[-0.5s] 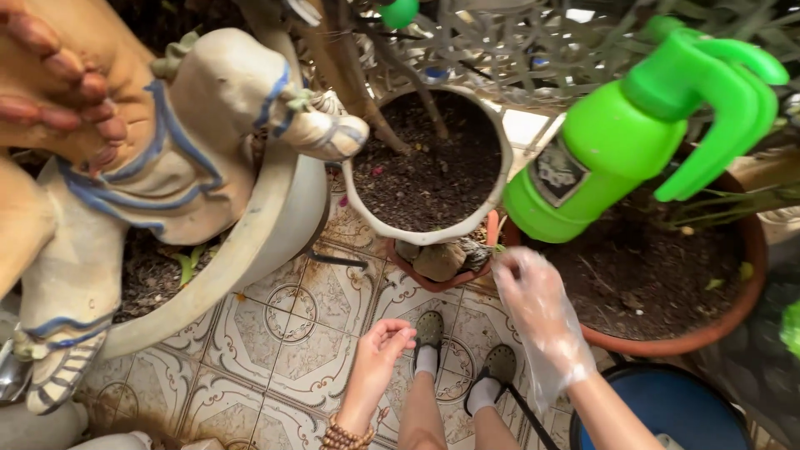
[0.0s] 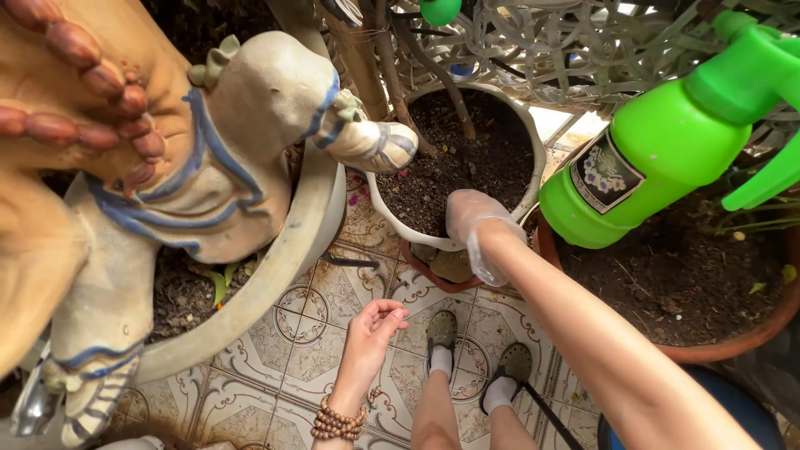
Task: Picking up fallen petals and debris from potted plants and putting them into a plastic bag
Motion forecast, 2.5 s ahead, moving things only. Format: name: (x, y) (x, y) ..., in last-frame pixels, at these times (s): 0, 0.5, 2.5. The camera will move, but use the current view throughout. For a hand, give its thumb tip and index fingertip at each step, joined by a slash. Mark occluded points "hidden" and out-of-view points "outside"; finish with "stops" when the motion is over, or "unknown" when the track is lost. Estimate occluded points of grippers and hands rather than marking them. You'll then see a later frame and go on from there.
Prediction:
left hand: (400, 312)/(404, 309) (421, 299)/(424, 298) (571, 320)/(570, 319)
right hand: (466, 224)/(461, 233) (483, 205)/(493, 212) outside

